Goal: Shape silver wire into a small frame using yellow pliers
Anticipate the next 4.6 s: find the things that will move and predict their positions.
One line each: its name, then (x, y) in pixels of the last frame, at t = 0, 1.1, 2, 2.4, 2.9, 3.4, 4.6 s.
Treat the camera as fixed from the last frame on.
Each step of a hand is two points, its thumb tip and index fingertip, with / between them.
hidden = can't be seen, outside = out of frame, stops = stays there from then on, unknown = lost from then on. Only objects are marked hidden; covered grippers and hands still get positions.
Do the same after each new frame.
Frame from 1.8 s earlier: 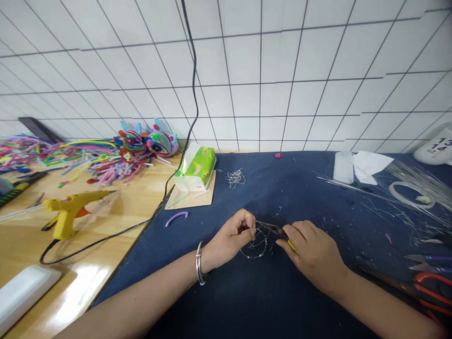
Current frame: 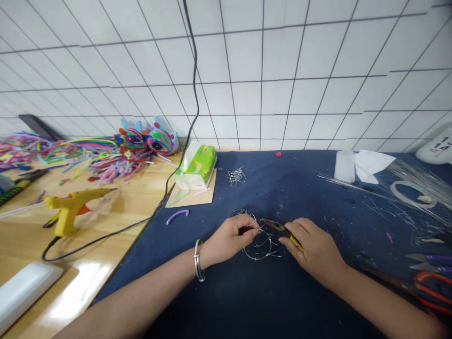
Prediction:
right hand: (285, 239)/(286, 229) (291, 243)/(287, 230) (290, 245)/(285, 232) stops

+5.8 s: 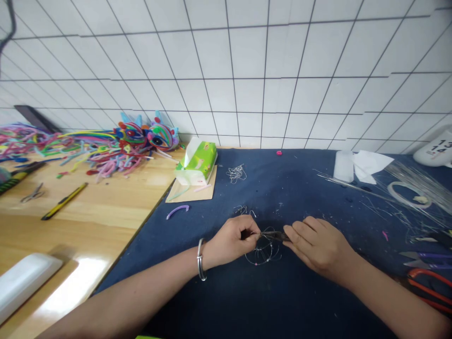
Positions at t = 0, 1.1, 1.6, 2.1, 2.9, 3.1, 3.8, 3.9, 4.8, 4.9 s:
yellow-handled pliers: (280, 236) (280, 235) (282, 236) (292, 231) (285, 232) stops
left hand: (253, 236)/(256, 241) (252, 234)/(255, 239) (254, 235)/(256, 238) (258, 228)/(255, 232) (259, 232)/(257, 235) (260, 233)/(258, 236) (260, 239)/(257, 237) (260, 241)/(257, 238) (258, 235)/(258, 237) (259, 235)/(258, 239)

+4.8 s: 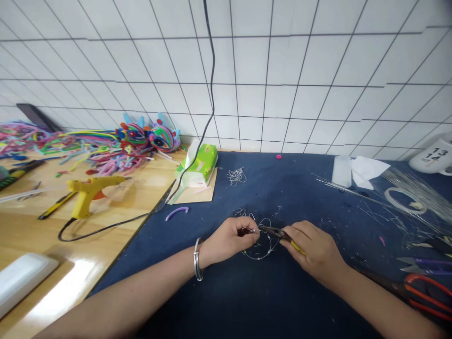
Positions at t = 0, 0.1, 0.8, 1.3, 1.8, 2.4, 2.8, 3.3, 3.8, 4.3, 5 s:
round silver wire frame: (258, 242) (259, 243) (257, 249) (256, 249) (256, 247) (256, 245) (256, 246) (256, 248) stops
left hand: (257, 238)/(257, 240) (258, 238)/(257, 241) (256, 241)/(255, 244) (253, 242)/(254, 244) (253, 241)/(253, 243) (257, 238)/(259, 241) (258, 234)/(263, 234) (259, 236)/(264, 237) (262, 240)/(265, 242) (263, 242)/(265, 246) (256, 239)/(258, 245)
right hand: (288, 242)/(284, 233) (287, 243)/(283, 233) (283, 246)/(279, 237) (282, 246)/(278, 238) (283, 246)/(279, 238) (284, 247)/(280, 238) (285, 246)/(280, 237) (285, 247)/(280, 238) (281, 247)/(277, 238) (282, 248)/(276, 240) (283, 249)/(277, 242)

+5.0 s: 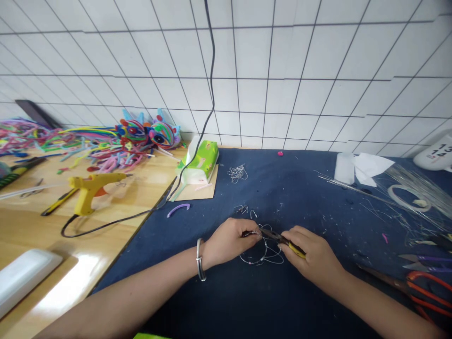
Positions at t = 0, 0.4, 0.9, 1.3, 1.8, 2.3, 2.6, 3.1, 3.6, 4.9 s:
left hand: (258, 235)/(260, 242) (259, 237)/(261, 240) (259, 240)/(260, 244) (261, 236)/(268, 237) (261, 232)/(263, 226) (259, 230)/(259, 226) (257, 229)/(256, 226) (257, 229)/(255, 227) (258, 234)/(261, 230) (257, 228)/(257, 237)
right hand: (285, 246)/(280, 239) (284, 247)/(277, 243) (284, 247)/(281, 249) (284, 244)/(283, 249) (285, 243)/(284, 251) (283, 245)/(281, 250) (284, 248)/(280, 247) (288, 249)/(281, 242) (288, 247)/(282, 240) (291, 254)/(283, 244)

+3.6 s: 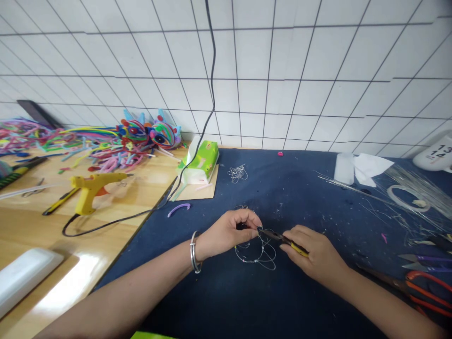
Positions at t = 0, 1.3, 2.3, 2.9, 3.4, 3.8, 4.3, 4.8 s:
right hand: (287, 246)/(281, 240) (290, 254)/(282, 244) (291, 252)/(287, 244) (286, 253)/(283, 242) stops

